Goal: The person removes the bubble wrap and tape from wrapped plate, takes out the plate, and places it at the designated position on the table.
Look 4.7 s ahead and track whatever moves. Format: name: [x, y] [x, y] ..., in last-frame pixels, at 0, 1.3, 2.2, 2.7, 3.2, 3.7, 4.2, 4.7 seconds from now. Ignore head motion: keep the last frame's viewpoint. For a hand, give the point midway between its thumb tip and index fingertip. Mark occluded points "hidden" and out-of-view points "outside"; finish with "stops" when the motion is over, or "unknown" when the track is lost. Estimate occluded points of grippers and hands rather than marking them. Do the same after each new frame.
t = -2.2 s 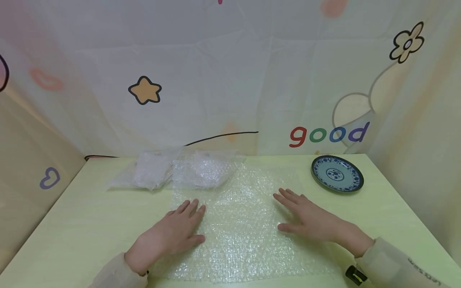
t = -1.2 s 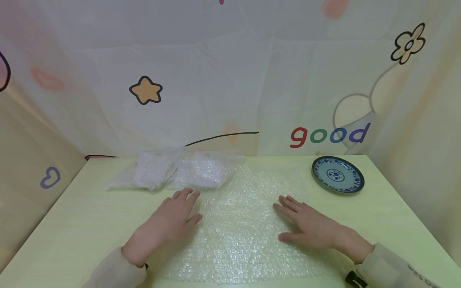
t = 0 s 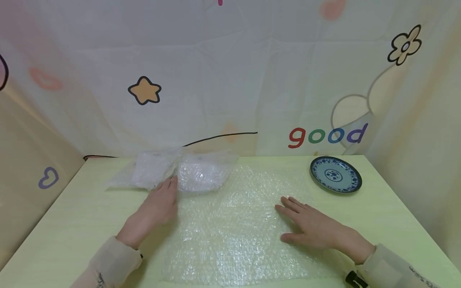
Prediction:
bubble-wrapped white plate: [201, 173] [181, 185] [178, 187] [177, 187] [172, 185] [158, 179] [148, 173] [144, 166]
left hand: [181, 183] [168, 201] [165, 191] [163, 187] [160, 177] [149, 170] [136, 167] [131, 162]

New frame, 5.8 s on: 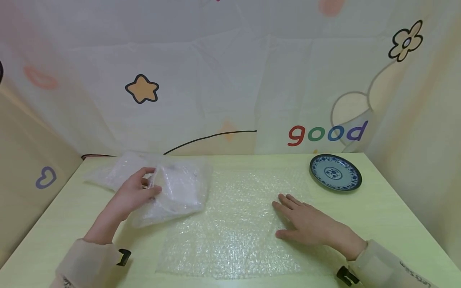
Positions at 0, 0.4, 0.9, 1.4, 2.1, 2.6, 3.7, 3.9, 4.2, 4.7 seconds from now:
bubble-wrapped white plate: [177, 190] [182, 193] [192, 199] [208, 204] [225, 207] [234, 207] [241, 208] stops
left hand: [167, 177] [167, 183] [176, 188] [193, 191] [208, 198] [217, 199] [226, 198] [228, 197] [231, 196] [233, 198]

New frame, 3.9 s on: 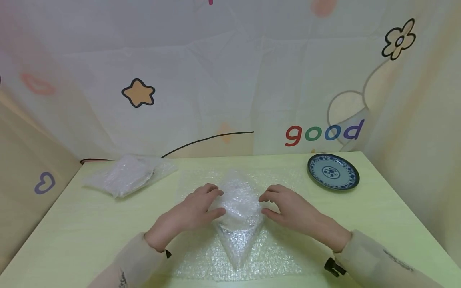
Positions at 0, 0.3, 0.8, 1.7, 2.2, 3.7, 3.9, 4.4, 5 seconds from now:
left hand: [226, 198] [229, 197] [231, 199] [231, 200] [233, 200] [233, 202] [232, 202] [233, 199] [236, 198]
right hand: [262, 204] [257, 207] [257, 206] [256, 206] [258, 207] [250, 202] stops

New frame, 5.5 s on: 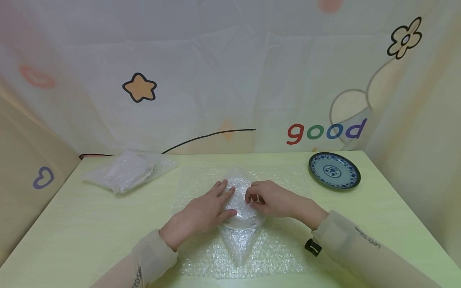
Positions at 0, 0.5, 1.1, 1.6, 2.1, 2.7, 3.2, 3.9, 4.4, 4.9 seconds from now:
right hand: [251, 201] [252, 203] [259, 206] stops

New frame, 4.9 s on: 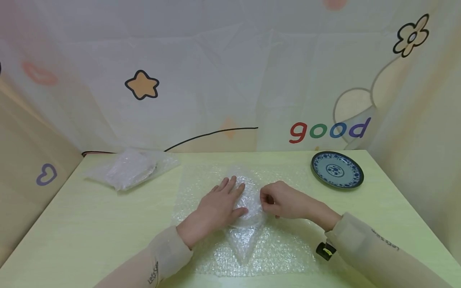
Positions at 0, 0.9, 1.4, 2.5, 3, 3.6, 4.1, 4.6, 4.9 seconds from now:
right hand: [264, 203] [259, 203] [260, 202] [260, 199] [257, 200] [257, 197] [259, 194] [260, 188] [264, 191]

